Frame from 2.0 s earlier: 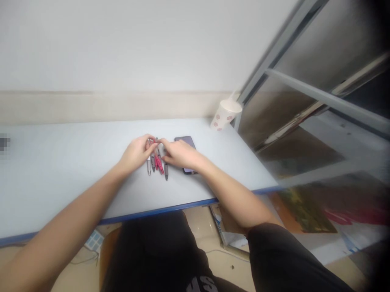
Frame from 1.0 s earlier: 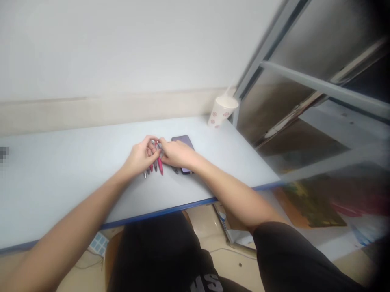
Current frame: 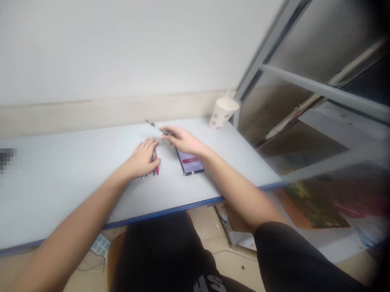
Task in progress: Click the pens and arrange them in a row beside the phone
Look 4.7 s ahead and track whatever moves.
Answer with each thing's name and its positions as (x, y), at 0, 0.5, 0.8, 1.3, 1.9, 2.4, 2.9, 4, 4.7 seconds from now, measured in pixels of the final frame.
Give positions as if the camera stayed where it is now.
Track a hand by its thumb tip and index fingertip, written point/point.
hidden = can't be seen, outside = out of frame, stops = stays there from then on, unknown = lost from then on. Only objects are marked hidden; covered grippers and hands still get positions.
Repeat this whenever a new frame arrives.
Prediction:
black-grip click pen: (161, 130) (167, 129) (157, 143) (160, 145) (159, 145) (156, 143) (158, 143) (163, 132) (163, 133)
left hand: (159, 159)/(159, 144) (160, 150)/(158, 144) (150, 139)/(149, 133) (158, 146)/(154, 153) (155, 145)/(149, 156) (152, 144)/(146, 155) (152, 144)/(146, 155) (154, 143)/(151, 151) (153, 143)/(151, 153)
right hand: (164, 136)/(157, 133) (168, 127)/(171, 139) (161, 141)/(166, 148) (161, 143)/(167, 154) (160, 146)/(165, 147) (161, 143)/(163, 142) (162, 144)/(165, 143) (171, 118)/(173, 123) (170, 119)/(172, 125)

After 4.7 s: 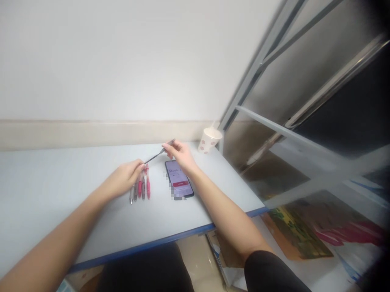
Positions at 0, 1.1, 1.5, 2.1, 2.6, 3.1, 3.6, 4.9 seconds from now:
black-grip click pen: (155, 157) (151, 161) (151, 162) (152, 166) (151, 168) (149, 162) (157, 173) (161, 166)
left hand: (145, 165)/(142, 174) (145, 166)/(146, 170) (145, 166)/(147, 170) (146, 168)/(148, 172) (147, 170)/(148, 173) (145, 160)/(141, 158) (149, 164)/(145, 157) (154, 181)/(145, 181)
right hand: (163, 145)/(164, 149) (156, 158)/(160, 161) (157, 158)/(162, 164) (157, 160)/(162, 171) (155, 168)/(163, 176) (159, 161)/(163, 172) (154, 170)/(148, 160) (158, 157)/(156, 148)

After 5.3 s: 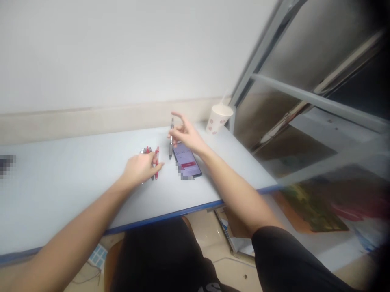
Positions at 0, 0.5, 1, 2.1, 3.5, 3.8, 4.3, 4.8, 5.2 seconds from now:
black-grip click pen: (171, 139) (170, 136) (171, 146) (173, 141) (167, 153) (169, 154) (171, 157) stops
red-grip click pen: (157, 162) (156, 161) (155, 159) (154, 154) (136, 140) (140, 144) (145, 147) (147, 152) (149, 142)
left hand: (161, 163)/(153, 165) (158, 162)/(153, 165) (157, 160)/(152, 164) (156, 156)/(151, 162) (141, 140)/(129, 130) (145, 144)/(128, 127) (146, 142)/(137, 130) (143, 140)/(137, 136) (146, 138)/(141, 140)
right hand: (168, 131)/(167, 119) (168, 130)/(169, 118) (166, 137)/(166, 128) (166, 131)/(165, 124) (160, 146)/(163, 136) (164, 149)/(162, 143) (167, 146)/(165, 146) (161, 152)/(161, 145) (157, 139)/(175, 146)

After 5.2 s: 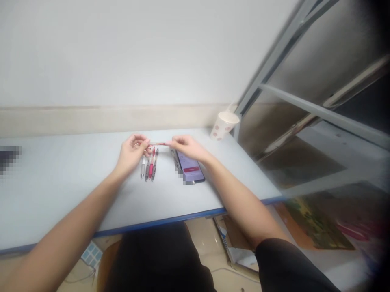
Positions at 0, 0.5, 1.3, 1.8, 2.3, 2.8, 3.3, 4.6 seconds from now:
red-grip click pen: (156, 144) (163, 146) (165, 145) (168, 140) (167, 141) (165, 144) (164, 145) (165, 159)
left hand: (152, 140)/(147, 142) (155, 145)/(157, 154) (155, 146)/(157, 155) (159, 151)/(159, 154) (156, 148)/(158, 155) (155, 147)/(156, 150) (155, 144)/(154, 148) (161, 146)/(156, 151)
right hand: (163, 142)/(181, 150) (168, 142)/(178, 151) (170, 142)/(173, 147) (177, 128)/(177, 123) (174, 134)/(174, 133) (171, 141)/(176, 144) (170, 140)/(173, 147) (158, 160)/(154, 146)

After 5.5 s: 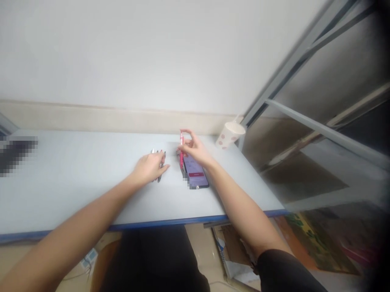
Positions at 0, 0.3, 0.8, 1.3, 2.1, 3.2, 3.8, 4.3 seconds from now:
red-grip click pen: (182, 151) (183, 151) (187, 152) (185, 150) (186, 149) (174, 167) (168, 166) (172, 167)
gray-grip click pen: (161, 166) (161, 166) (164, 166) (164, 159) (164, 160) (163, 154) (160, 151) (160, 152)
left hand: (168, 166)/(163, 165) (168, 166)/(164, 163) (166, 166)/(160, 168) (164, 159)/(159, 165) (162, 163)/(159, 165) (166, 154)/(161, 158) (162, 151)/(160, 142) (162, 152)/(159, 144)
right hand: (179, 148)/(179, 134) (180, 145)/(182, 133) (183, 144)/(184, 134) (180, 143)/(180, 134) (184, 136)/(187, 131) (171, 152)/(172, 148) (166, 170)/(166, 162) (170, 169)/(167, 161)

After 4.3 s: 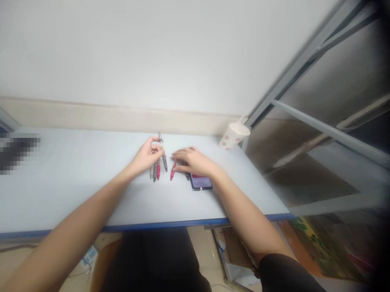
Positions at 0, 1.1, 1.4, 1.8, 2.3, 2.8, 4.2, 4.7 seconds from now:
gray-grip click pen: (163, 152) (165, 154) (165, 153) (163, 150) (163, 147) (174, 154) (175, 148) (181, 147)
left hand: (165, 152)/(161, 144) (169, 154)/(160, 138) (168, 154)/(162, 134) (166, 151)/(159, 131) (165, 141)/(153, 137) (173, 155)/(167, 161) (172, 151)/(167, 159) (178, 150)/(171, 165)
right hand: (173, 169)/(169, 161) (173, 168)/(176, 148) (174, 169)/(173, 154) (177, 172)/(173, 155) (177, 154)/(175, 155) (181, 147)/(196, 165) (184, 146)/(185, 143) (194, 133)/(193, 125)

